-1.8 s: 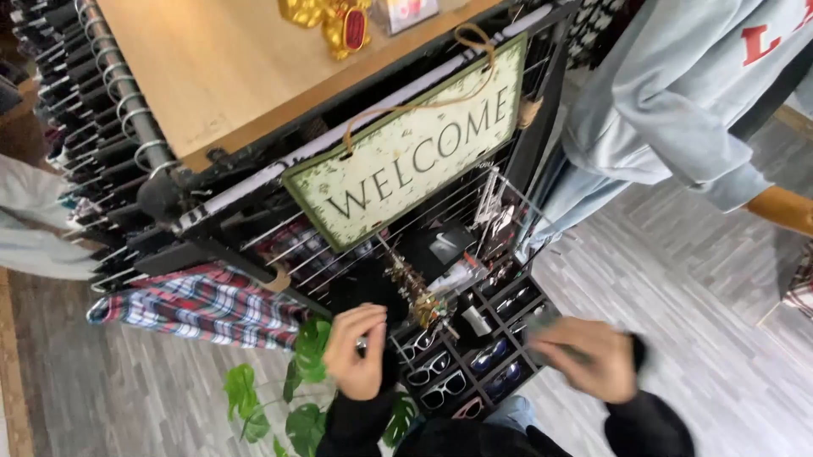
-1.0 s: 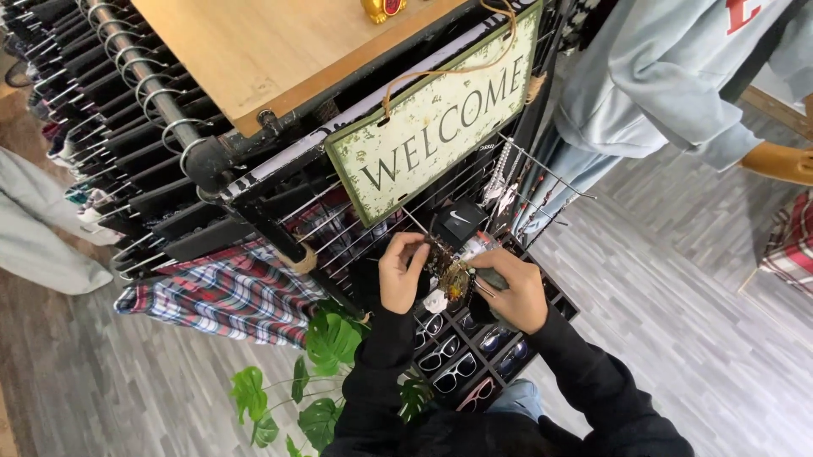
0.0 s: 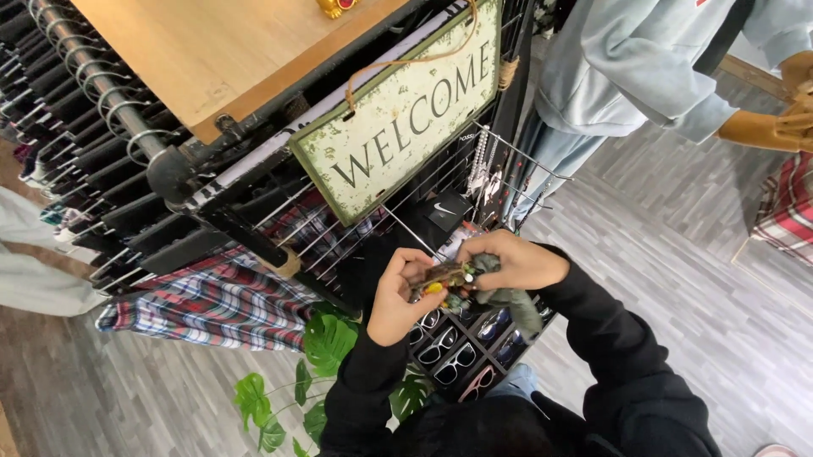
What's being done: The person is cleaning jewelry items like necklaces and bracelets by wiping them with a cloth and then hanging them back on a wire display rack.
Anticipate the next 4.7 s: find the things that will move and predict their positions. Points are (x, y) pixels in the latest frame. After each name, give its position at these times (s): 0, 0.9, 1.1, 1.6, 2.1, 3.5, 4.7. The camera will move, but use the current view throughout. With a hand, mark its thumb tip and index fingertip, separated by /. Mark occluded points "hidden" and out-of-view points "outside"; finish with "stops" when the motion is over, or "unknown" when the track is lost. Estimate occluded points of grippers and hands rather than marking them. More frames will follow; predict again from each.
gray-green cleaning cloth: (511, 300) (652, 203) (635, 196) (583, 167) (670, 220) (671, 314) (571, 358)
bunch of brown beaded bracelets: (445, 279) (573, 188) (554, 186) (522, 182) stops
black and clear bead bracelet: hidden hidden hidden hidden hidden (627, 339) (560, 380)
left hand: (449, 295)/(432, 262) (583, 192)/(549, 173) (560, 188)/(532, 178) (531, 186)/(512, 187) (583, 226)/(561, 208) (627, 341)/(618, 346) (560, 384)/(555, 374)
right hand: (473, 288)/(462, 284) (600, 174)/(584, 170) (576, 176)/(566, 178) (553, 169)/(558, 159) (625, 212)/(621, 201) (722, 278)/(658, 317) (581, 380)/(567, 367)

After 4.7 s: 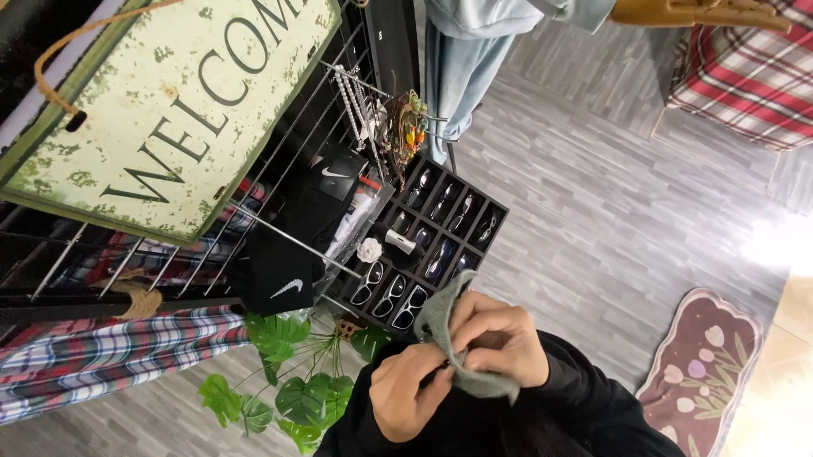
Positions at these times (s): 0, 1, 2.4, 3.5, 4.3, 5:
gray-green cleaning cloth: (455, 340) (453, 356) (439, 339) (434, 343) (436, 333) (463, 310)
black and clear bead bracelet: (450, 363) (439, 360) (427, 359) hidden hidden (398, 346)
left hand: (448, 371)/(446, 356) (442, 365)/(443, 360) (417, 366)/(424, 358) (434, 364)/(438, 352) (420, 348)/(426, 347) (348, 361)/(358, 366)
right hand: (465, 365)/(453, 350) (468, 364)/(461, 350) (453, 351)/(441, 338) (435, 359)/(447, 341) (431, 339)/(421, 329) (477, 274)/(460, 279)

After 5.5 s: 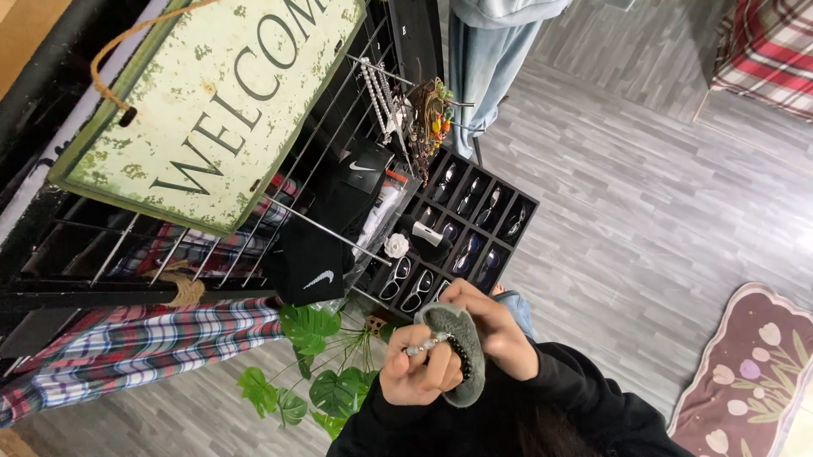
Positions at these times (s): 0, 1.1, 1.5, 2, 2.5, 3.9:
gray-green cleaning cloth: (462, 348) (482, 335) (470, 350) (502, 359) (470, 362) (429, 372)
black and clear bead bracelet: (442, 349) (426, 320) (439, 319) (401, 383) (402, 382) (366, 357)
left hand: (406, 358)/(412, 367) (468, 338)/(458, 317) (464, 319)/(457, 323) (351, 371)/(381, 400) (369, 375)/(389, 401) (324, 328)/(336, 357)
right hand: (491, 338)/(445, 330) (481, 318)/(469, 324) (469, 337)/(453, 336) (504, 414)/(491, 381) (468, 419)/(471, 421) (433, 417)/(414, 410)

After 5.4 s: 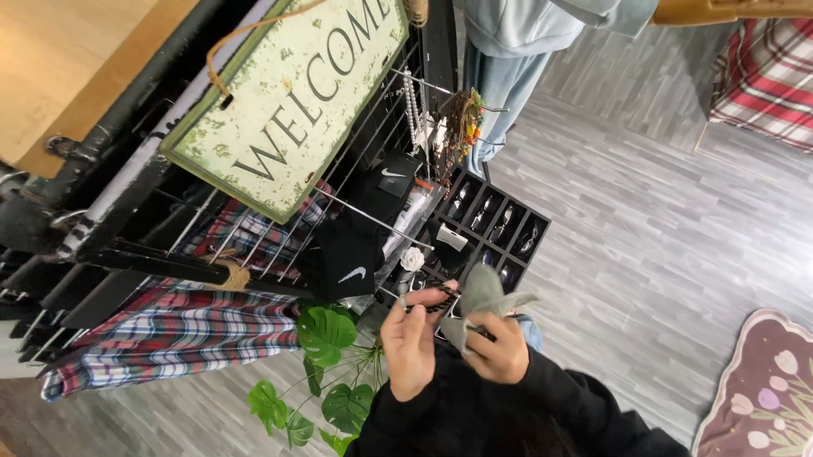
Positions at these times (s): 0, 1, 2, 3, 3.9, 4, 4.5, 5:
gray-green cleaning cloth: (483, 305) (470, 230) (578, 302) (580, 293) (535, 290) (523, 296) (509, 310) (504, 318)
black and clear bead bracelet: (431, 302) (422, 255) (332, 199) stops
multicolored bead bracelet: (473, 127) (473, 127) (473, 127) (520, 143) (498, 317) (495, 326) (459, 346) (445, 347)
left hand: (422, 305)/(438, 295) (426, 266)/(420, 258) (500, 297)/(494, 319) (504, 141)/(506, 144) (478, 309)/(480, 309) (479, 323)/(475, 318) (479, 352)/(472, 329) (474, 350)/(463, 336)
right hand: (465, 339)/(467, 337) (447, 243)/(445, 221) (563, 279)/(566, 277) (571, 267)/(568, 266) (534, 323)/(527, 287) (523, 314)/(520, 314) (486, 354)/(499, 331) (477, 356)/(485, 347)

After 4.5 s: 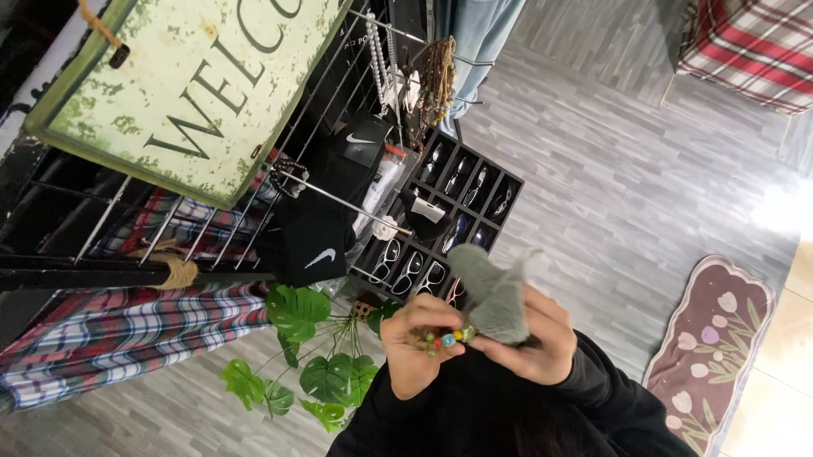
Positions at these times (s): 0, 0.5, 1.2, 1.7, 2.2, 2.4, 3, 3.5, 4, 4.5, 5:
gray-green cleaning cloth: (495, 297) (491, 306) (481, 304) (482, 313) (473, 299) (481, 303) (512, 303) (508, 309) (491, 316) (479, 320) (484, 320)
multicolored bead bracelet: (443, 340) (428, 345) (434, 343) (430, 352) (437, 345) (427, 346) (446, 352) (444, 364) (443, 327) (437, 318) (417, 329)
left hand: (466, 349)/(457, 323) (461, 347)/(448, 332) (455, 347)/(449, 329) (453, 353)/(447, 344) (458, 351)/(452, 334) (455, 349)/(435, 334) (484, 351)/(470, 339) (488, 358)/(474, 354) (447, 332)/(444, 332) (420, 305)/(430, 291) (395, 322)/(403, 321)
right hand: (472, 346)/(486, 320) (462, 349)/(471, 339) (466, 350)/(481, 343) (452, 359)/(476, 351) (472, 340)/(473, 328) (461, 344)/(480, 339) (515, 353)/(500, 357) (500, 368)/(494, 366) (483, 365)/(486, 365) (488, 371)/(490, 374) (472, 372)/(482, 354)

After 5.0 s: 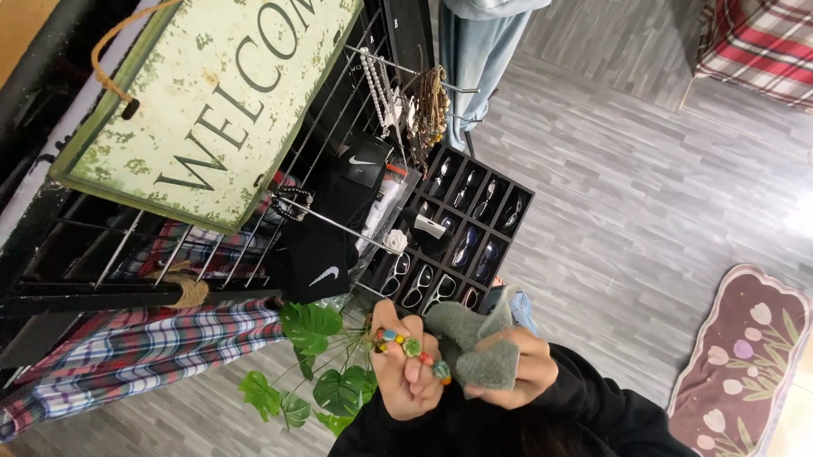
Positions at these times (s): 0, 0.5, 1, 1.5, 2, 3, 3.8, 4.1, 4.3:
gray-green cleaning cloth: (478, 340) (464, 334) (463, 335) (459, 325) (463, 330) (473, 345) (464, 350) (473, 355) (474, 352)
multicolored bead bracelet: (410, 349) (413, 347) (398, 357) (394, 368) (413, 365) (392, 405) (400, 426) (414, 422) (415, 422)
left hand: (389, 342)/(398, 340) (396, 332)/(409, 343) (382, 354)/(389, 358) (387, 378)/(387, 368) (423, 397)/(405, 348) (434, 405)/(398, 401) (456, 412)/(433, 396) (474, 413)/(447, 397) (470, 411)/(447, 394)
right hand: (465, 392)/(476, 374) (447, 392)/(462, 374) (433, 383)/(455, 362) (451, 370)/(457, 354) (453, 377)/(459, 348) (446, 405)/(464, 400) (457, 413)/(465, 402) (463, 401)/(471, 389) (459, 414)/(478, 405)

